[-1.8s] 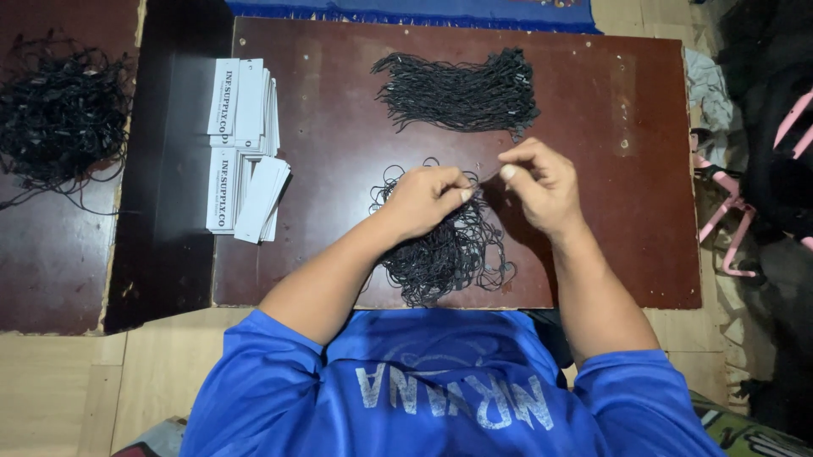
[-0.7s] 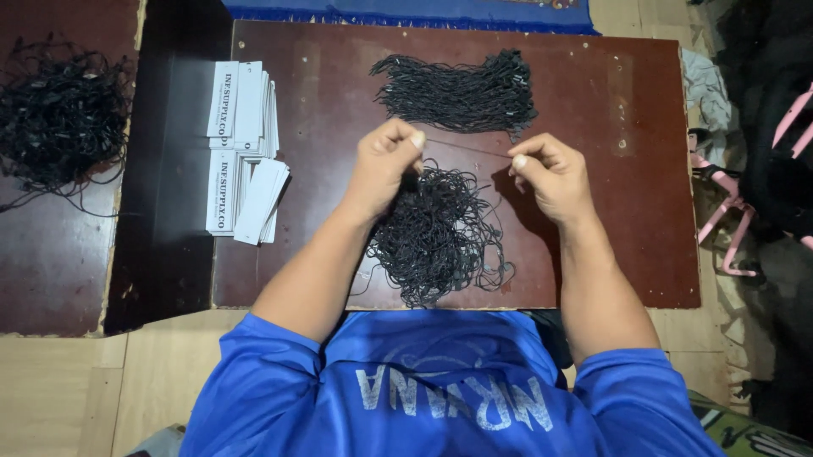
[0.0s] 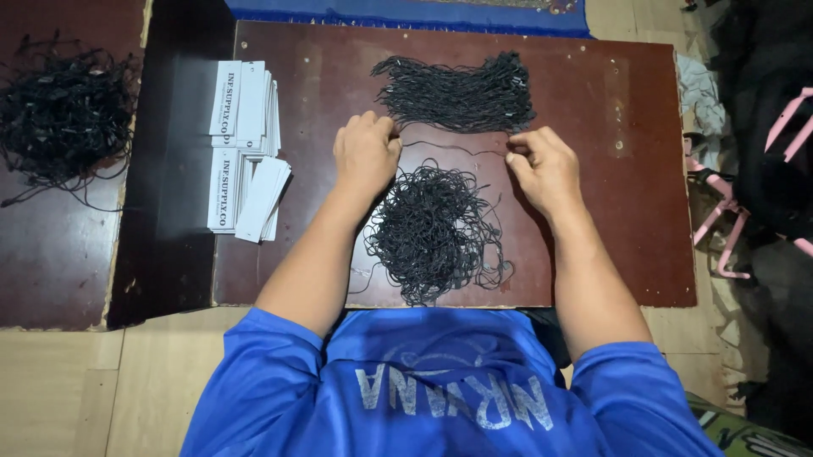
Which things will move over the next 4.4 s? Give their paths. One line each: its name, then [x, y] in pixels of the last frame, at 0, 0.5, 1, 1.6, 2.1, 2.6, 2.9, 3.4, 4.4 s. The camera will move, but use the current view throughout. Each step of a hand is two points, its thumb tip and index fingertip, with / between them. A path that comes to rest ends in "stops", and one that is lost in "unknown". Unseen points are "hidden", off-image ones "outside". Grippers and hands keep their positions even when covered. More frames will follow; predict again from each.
thin black string: [452, 147] [460, 145] [461, 141] [458, 143] [458, 132] [459, 129] hidden hidden hidden
left hand: [397, 143]/[389, 139] [427, 166]/[431, 164] [425, 163]/[419, 145] [418, 160]/[411, 141] [449, 178]/[447, 153] [438, 166]/[443, 148] [437, 162]/[439, 155] [449, 205]/[444, 193] [459, 191]/[476, 159]
right hand: [509, 155]/[510, 141] [512, 169]/[504, 165] [533, 155]/[522, 146] [523, 160]/[511, 153] [486, 176]/[480, 155] [493, 166]/[484, 147] [484, 193]/[492, 196] [475, 226]/[478, 218] [461, 202]/[467, 189]

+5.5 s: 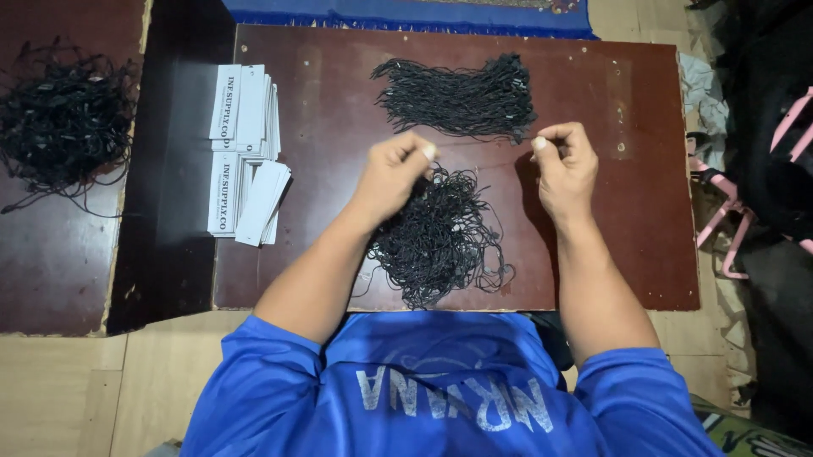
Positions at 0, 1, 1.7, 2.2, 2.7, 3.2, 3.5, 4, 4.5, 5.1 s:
thin black string: [478, 143] [452, 151] [455, 151] [458, 147] [458, 143] [460, 141] [461, 136] [449, 136] stops
left hand: [431, 150]/[437, 159] [379, 139]/[381, 136] [391, 154]/[392, 153] [393, 146]/[395, 146] [405, 153]/[407, 153] [434, 166]/[435, 162] [434, 167]/[441, 155] [456, 191]/[448, 177] [440, 188]/[441, 183] [432, 181]/[445, 175]
right hand: [540, 139]/[543, 135] [536, 150]/[526, 142] [525, 160]/[516, 155] [532, 158]/[521, 150] [521, 164]/[510, 155] [498, 172]/[488, 160] [498, 172]/[490, 154] [481, 200]/[483, 201] [464, 209]/[474, 212] [452, 226]/[450, 219]

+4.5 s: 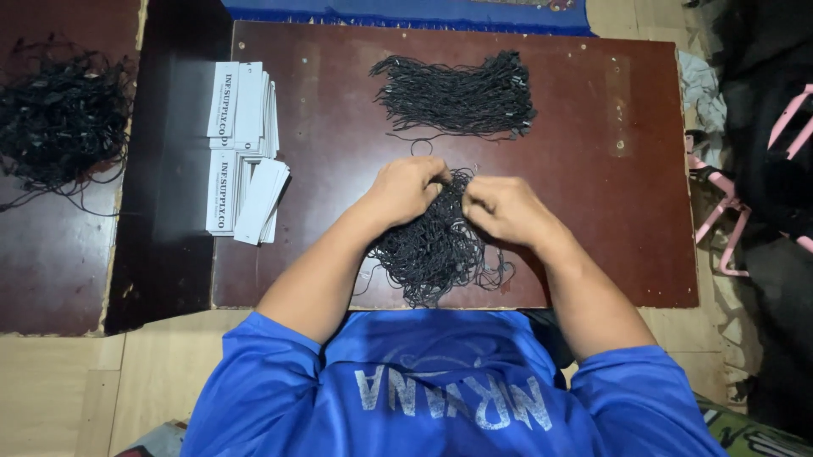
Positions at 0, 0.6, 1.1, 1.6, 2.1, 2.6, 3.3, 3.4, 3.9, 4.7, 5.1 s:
thin black string: hidden hidden hidden [470, 189] [470, 194] [470, 193] [477, 196] [479, 195] [477, 194] [478, 177] [471, 149]
left hand: [441, 186]/[441, 181] [433, 180]/[445, 173] [459, 185]/[460, 167] [470, 215]/[472, 180] [452, 195]/[469, 193] [435, 194]/[455, 195] [459, 203]/[464, 203] [453, 207]/[467, 213] [479, 199]/[474, 149] [464, 194]/[463, 194] [437, 156]/[433, 165]
right hand: [465, 208]/[475, 211] [453, 225]/[451, 218] [462, 224]/[464, 218] [474, 194]/[470, 178] [484, 194]/[479, 185] [490, 198]/[488, 192] [489, 191]/[483, 179] [493, 184]/[489, 174] [480, 197]/[474, 183] [500, 165]/[498, 155] [517, 153]/[516, 149]

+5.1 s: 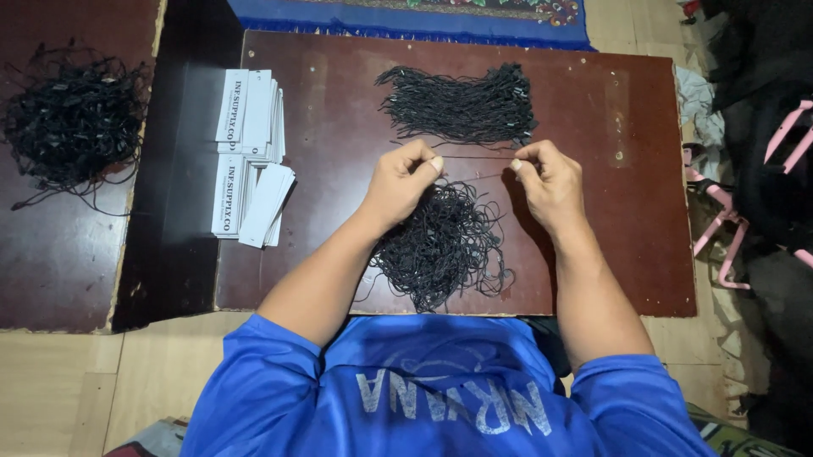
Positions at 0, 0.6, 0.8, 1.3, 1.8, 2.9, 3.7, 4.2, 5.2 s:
thin black string: [473, 157] [454, 169] [440, 176] [470, 173] [457, 168] [462, 162] [460, 144] [460, 142] hidden
left hand: [439, 163]/[435, 173] [419, 155]/[413, 160] [423, 159]/[418, 166] [438, 177]/[431, 178] [397, 155]/[393, 155] [407, 180]/[404, 169] [402, 162]/[399, 128] [443, 176]/[443, 155] [431, 208]/[434, 195]
right hand: [517, 162]/[516, 158] [495, 176]/[495, 176] [465, 203]/[468, 206] [513, 162]/[514, 160] [515, 166]/[513, 158] [528, 166]/[518, 161] [522, 165]/[523, 145] [492, 177]/[490, 156] [491, 180]/[490, 180]

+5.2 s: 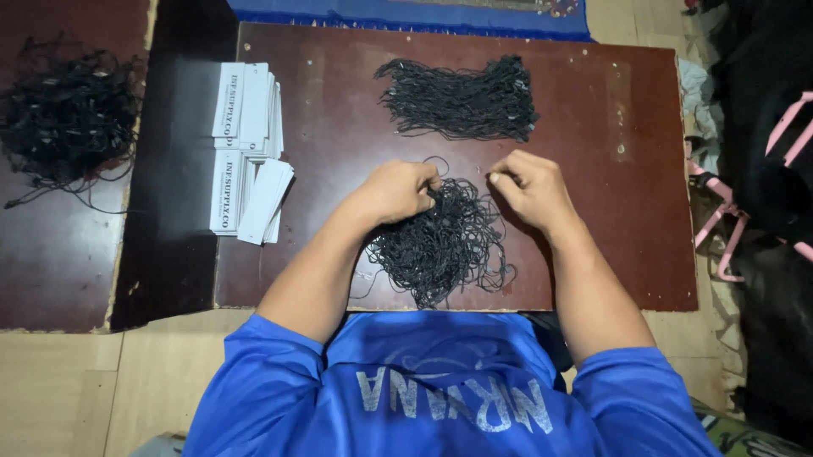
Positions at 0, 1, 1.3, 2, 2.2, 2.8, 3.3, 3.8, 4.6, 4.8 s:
left hand: [432, 203]/[434, 190] [441, 192]/[443, 184] [442, 192]/[451, 174] [453, 191]/[457, 178] [456, 189]/[448, 173] [459, 204]/[454, 190] [456, 199]/[464, 177] [438, 180]/[444, 170] [460, 199]/[460, 194] [457, 205]/[455, 204]
right hand: [492, 175]/[491, 175] [472, 200]/[473, 193] [469, 204]/[466, 199] [454, 217]/[460, 193] [461, 203]/[464, 203] [457, 206]/[457, 194] [457, 203]/[458, 191] [475, 188]/[474, 190] [476, 185]/[473, 184] [479, 181]/[473, 179]

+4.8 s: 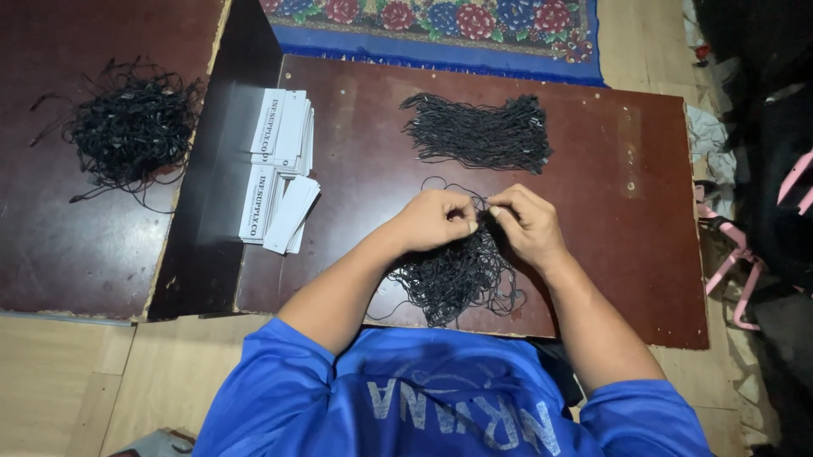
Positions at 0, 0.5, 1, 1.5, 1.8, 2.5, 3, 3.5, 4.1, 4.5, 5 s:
thin black string: [481, 212] [486, 212] [493, 198] [486, 174] [488, 178] [484, 186] [477, 175] [476, 181] [476, 177] [477, 172] [475, 170]
left hand: [473, 227]/[471, 226] [485, 229]/[492, 182] [478, 213]/[477, 214] [447, 167]/[450, 174] [446, 173]/[442, 179] [446, 179]/[443, 181] [425, 167]/[418, 169] [419, 161]/[410, 163] [421, 169]/[413, 169] [419, 172]/[415, 170] [423, 179]/[424, 171]
right hand: [494, 206]/[489, 204] [490, 209]/[486, 209] [520, 188]/[517, 184] [532, 180]/[529, 178] [537, 177]/[534, 175] [530, 182]/[527, 178] [535, 180]/[533, 175] [544, 177]/[541, 172] [535, 182]/[534, 177] [538, 183]/[535, 174] [532, 192]/[527, 184]

